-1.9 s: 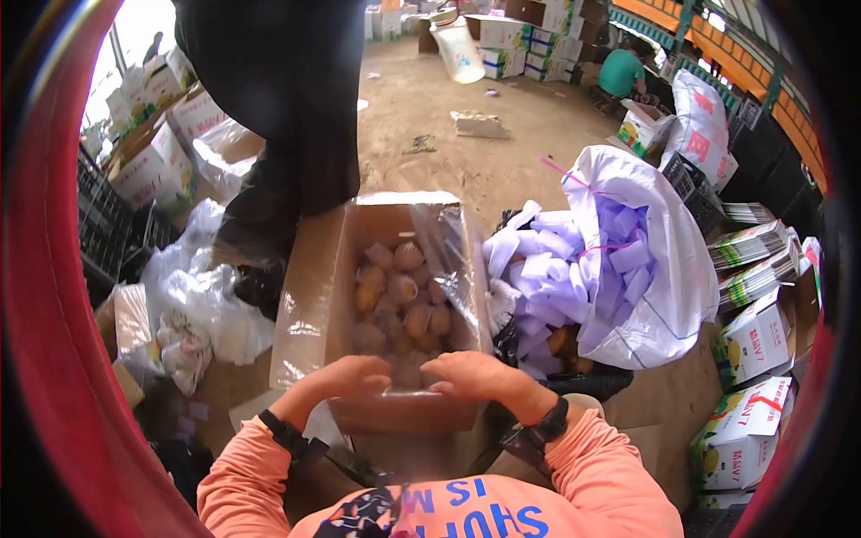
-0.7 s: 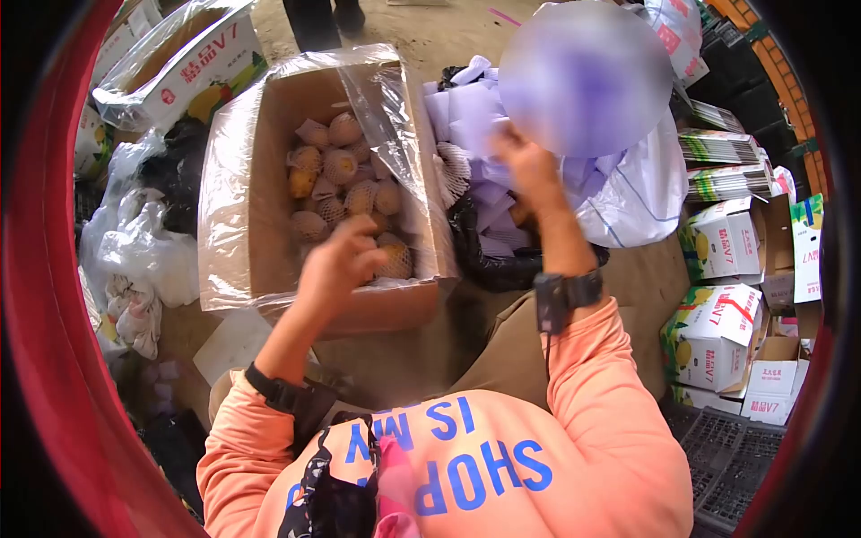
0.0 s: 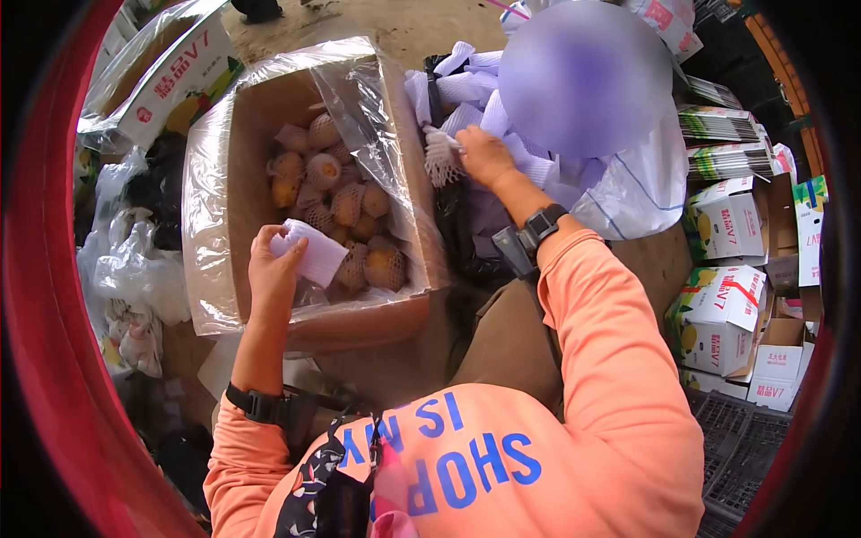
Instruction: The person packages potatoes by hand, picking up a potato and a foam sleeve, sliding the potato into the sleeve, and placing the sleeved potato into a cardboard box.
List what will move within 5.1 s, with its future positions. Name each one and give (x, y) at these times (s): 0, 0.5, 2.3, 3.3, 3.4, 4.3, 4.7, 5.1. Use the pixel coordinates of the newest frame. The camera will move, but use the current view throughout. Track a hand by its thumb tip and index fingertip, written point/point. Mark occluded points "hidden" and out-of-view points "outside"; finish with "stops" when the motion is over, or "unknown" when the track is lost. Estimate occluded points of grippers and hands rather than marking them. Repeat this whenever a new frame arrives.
purple foam sleeve: (312, 252) (234, 200) (388, 228) hidden hidden hidden hidden hidden
white stretched foam net: (441, 155) (383, 152) hidden hidden hidden hidden hidden hidden
purple foam sleeve: hidden hidden hidden (410, 252) (378, 256) (319, 206) (405, 208) (368, 203)
yellow potato: hidden hidden hidden hidden hidden (510, 162) (349, 222) (332, 239)
left hand: (299, 240)/(289, 235) (206, 212)/(222, 215) (326, 261)/(325, 190) (394, 243)/(386, 230) (363, 247)/(342, 220) (343, 223)/(314, 178) (333, 234)/(333, 186) (332, 255)/(294, 177)
right hand: (458, 152)/(458, 142) (467, 143)/(467, 143) (391, 208)/(374, 161) (453, 224)/(456, 239) (518, 223)/(516, 212) (504, 160)/(525, 133) (420, 174)/(402, 167) (380, 201)/(371, 170)

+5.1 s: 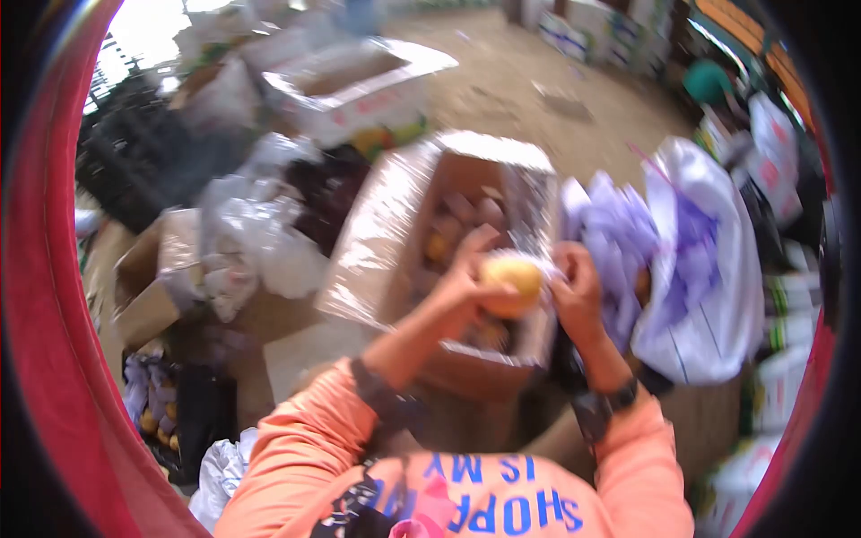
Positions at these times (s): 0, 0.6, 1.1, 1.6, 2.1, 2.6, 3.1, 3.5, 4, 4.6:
purple foam sleeve: (541, 273) (497, 328) hidden hidden hidden hidden hidden hidden hidden hidden
yellow potato: (510, 285) (497, 328) hidden hidden hidden hidden hidden hidden hidden hidden
purple foam sleeve: hidden (628, 295) (500, 317) (491, 305) (503, 298) (516, 290) (480, 312) stops
dark-speckled yellow potato: hidden hidden hidden (632, 340) (533, 291) (505, 288) (480, 312) stops
purple foam sleeve: hidden hidden hidden hidden hidden (655, 324) (630, 310) (553, 319) (497, 354) (540, 287)
left hand: (508, 294)/(494, 235) (508, 285)/(498, 249) (521, 306)/(507, 284) (484, 297)/(489, 289) (542, 307)/(534, 268) (535, 304)/(521, 259) (495, 266)/(473, 233) (539, 313)/(537, 306) (483, 343)/(473, 332) (548, 311)/(540, 265)
right hand: (546, 276)/(547, 254) (630, 311)/(635, 311) (619, 315)/(615, 316) (617, 351)/(637, 330) (587, 280)/(564, 292) (560, 318)/(567, 294) (631, 315)/(635, 310) (580, 305)/(579, 295) (611, 322)/(623, 324) (588, 326)/(603, 276)

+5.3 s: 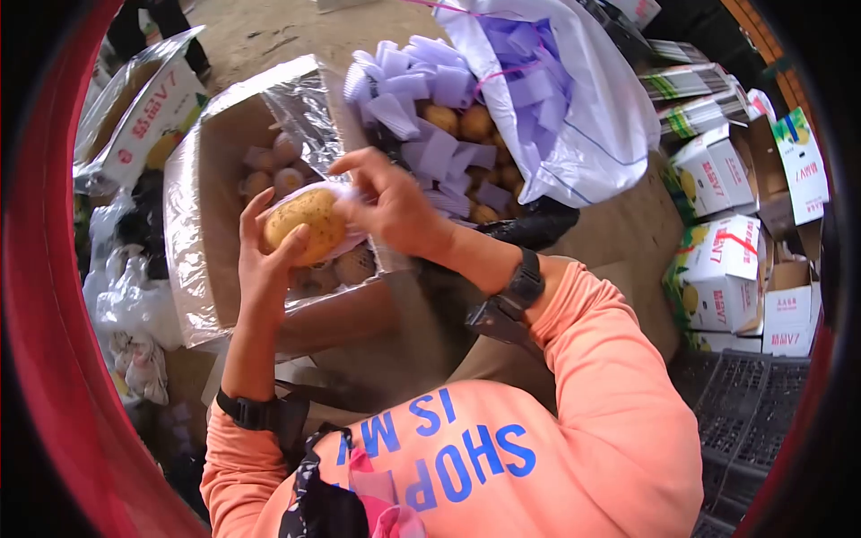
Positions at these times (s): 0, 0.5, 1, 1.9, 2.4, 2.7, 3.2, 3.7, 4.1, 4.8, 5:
purple foam sleeve: (476, 156) (477, 151) (348, 224) (379, 212) (405, 203) (315, 228) hidden hidden hidden hidden hidden
yellow potato: hidden hidden hidden (368, 223) (356, 234) (287, 226) hidden hidden hidden hidden hidden
purple foam sleeve: hidden hidden hidden hidden hidden hidden (481, 192) (381, 198) (343, 251) (333, 208) (287, 187)
yellow potato: hidden hidden hidden hidden hidden hidden (479, 124) (479, 124) (446, 116) (432, 127) (363, 203)
purple foam sleeve: hidden hidden hidden hidden hidden hidden hidden (424, 148) (412, 202) stops
left hand: (307, 231)/(270, 191) (306, 205)/(277, 178) (336, 223)/(310, 200) (360, 245)/(354, 192) (329, 234)/(332, 171) (289, 229)/(276, 201) (314, 229)/(295, 198) (342, 204)/(317, 177) (321, 244)/(308, 238) (313, 209)/(302, 205) (292, 208)/(282, 187)
right hand: (345, 204)/(339, 179) (473, 155)/(488, 154) (469, 183)/(475, 181) (371, 240)/(361, 194) (380, 211)/(359, 180) (425, 171)/(416, 166) (490, 195)/(490, 192) (405, 214)/(399, 205) (445, 124)/(437, 109) (460, 111)/(440, 115) (392, 160)/(367, 187)

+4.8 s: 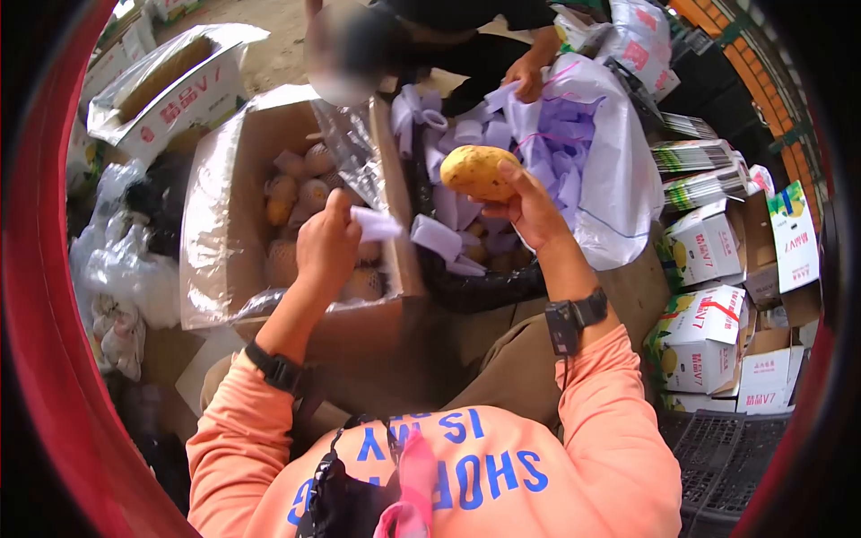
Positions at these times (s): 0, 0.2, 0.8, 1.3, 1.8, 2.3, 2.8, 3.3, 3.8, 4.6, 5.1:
purple foam sleeve: (375, 225) (346, 194) (379, 223) (305, 237) (310, 292) (313, 291) stops
yellow potato: (480, 172) (409, 225) (326, 235) (290, 238) (310, 287) stops
purple foam sleeve: hidden hidden hidden hidden hidden hidden hidden hidden (395, 203) (386, 114) (444, 166)
yellow potato: hidden hidden hidden hidden hidden hidden hidden hidden (494, 178) (494, 169) (384, 163)
left hand: (353, 222)/(344, 215) (342, 216)/(336, 193) (279, 239)/(308, 201) (302, 246)/(278, 211) (300, 283)/(325, 276) (297, 272)/(309, 269) (353, 309)/(361, 273) (382, 190)/(391, 164) (384, 197)/(376, 174) (418, 166)/(407, 109) (321, 168)/(363, 113)
right hand: (507, 164)/(484, 163) (442, 193)/(410, 213) (361, 196)/(331, 199) (368, 224)/(375, 163) (427, 225)/(425, 210) (470, 256)/(467, 236) (545, 215)/(539, 205) (503, 174)/(505, 167) (493, 179)/(500, 170) (489, 176)/(507, 148) (413, 170)/(370, 139)

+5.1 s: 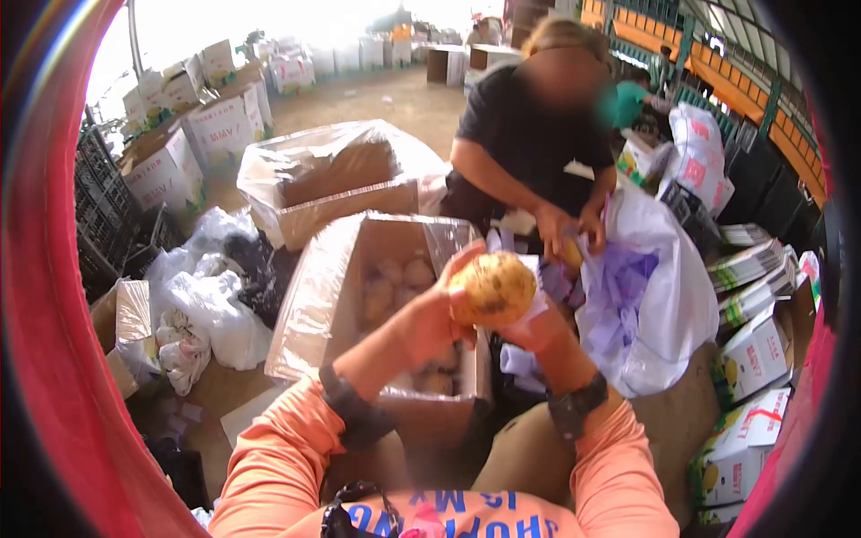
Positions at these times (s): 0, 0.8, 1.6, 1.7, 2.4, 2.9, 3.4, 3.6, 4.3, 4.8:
yellow potato: (492, 289) (394, 325) hidden hidden hidden hidden hidden hidden hidden hidden
purple foam sleeve: hidden hidden (484, 318) (480, 316) (473, 290) (467, 264) (419, 326) (419, 322) hidden hidden
yellow potato: hidden hidden hidden (537, 313) (485, 266) (437, 257) (417, 326) (417, 323) hidden hidden
purple foam sleeve: hidden hidden hidden hidden hidden hidden hidden (545, 304) (475, 312) (477, 264)
yellow potato: hidden hidden hidden hidden hidden hidden hidden hidden (535, 311) (537, 282)
left hand: (457, 285)/(480, 251) (391, 336)/(388, 308) (475, 309)/(471, 297) (468, 306)/(464, 296) (482, 271)/(477, 238) (403, 243)/(426, 240) (403, 330)/(401, 307) (412, 325)/(409, 298) (482, 298)/(470, 282) (471, 267)/(462, 253)
right hand: (509, 296)/(481, 270) (570, 335)/(572, 331) (526, 313)/(523, 308) (529, 305)/(529, 295) (491, 281)/(494, 244) (470, 240)/(464, 232) (543, 292)/(540, 292) (549, 304)/(553, 299) (534, 317)/(528, 306) (543, 280)/(540, 268)

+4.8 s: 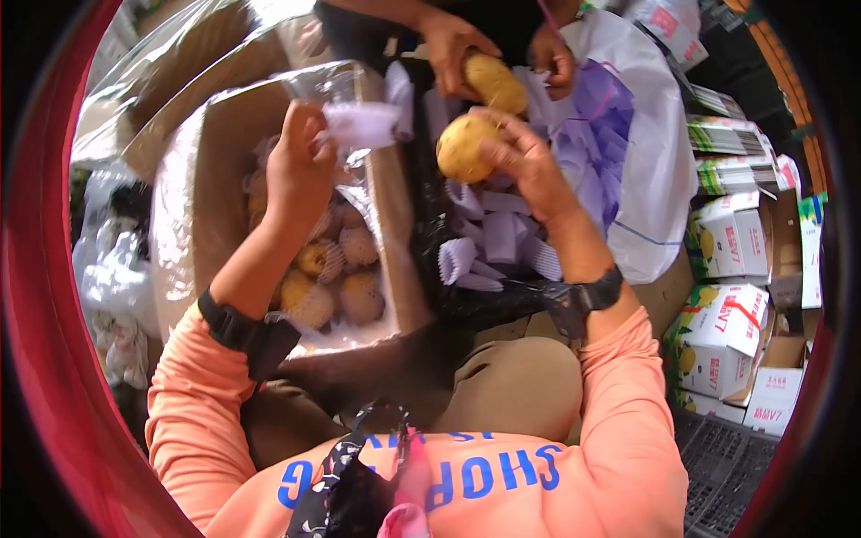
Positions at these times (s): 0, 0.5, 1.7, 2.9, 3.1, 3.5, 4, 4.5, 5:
purple foam sleeve: (361, 125) (314, 141) (350, 305) stops
yellow potato: (470, 148) (249, 153) (352, 304) stops
purple foam sleeve: hidden hidden (463, 190) (346, 189) (310, 197) (365, 262) stops
yellow potato: hidden hidden (464, 151) (323, 189) (301, 186) (359, 262) stops
purple foam sleeve: hidden hidden hidden hidden hidden (521, 139) (528, 160) (389, 196) (375, 180)
left hand: (344, 137)/(325, 117) (210, 137)/(257, 105) (417, 194)/(407, 153) (301, 174)/(317, 122) (309, 194)/(300, 148) (345, 262)/(359, 248) (325, 141)/(321, 123) (385, 183)/(367, 156) (353, 169)/(344, 162)
right hand: (482, 141)/(474, 117) (319, 110)/(298, 105) (462, 202)/(458, 190) (377, 155)/(345, 143) (352, 185)/(350, 121) (509, 204)/(509, 201) (530, 181)/(541, 170) (530, 186)/(533, 174) (544, 177)/(547, 171)

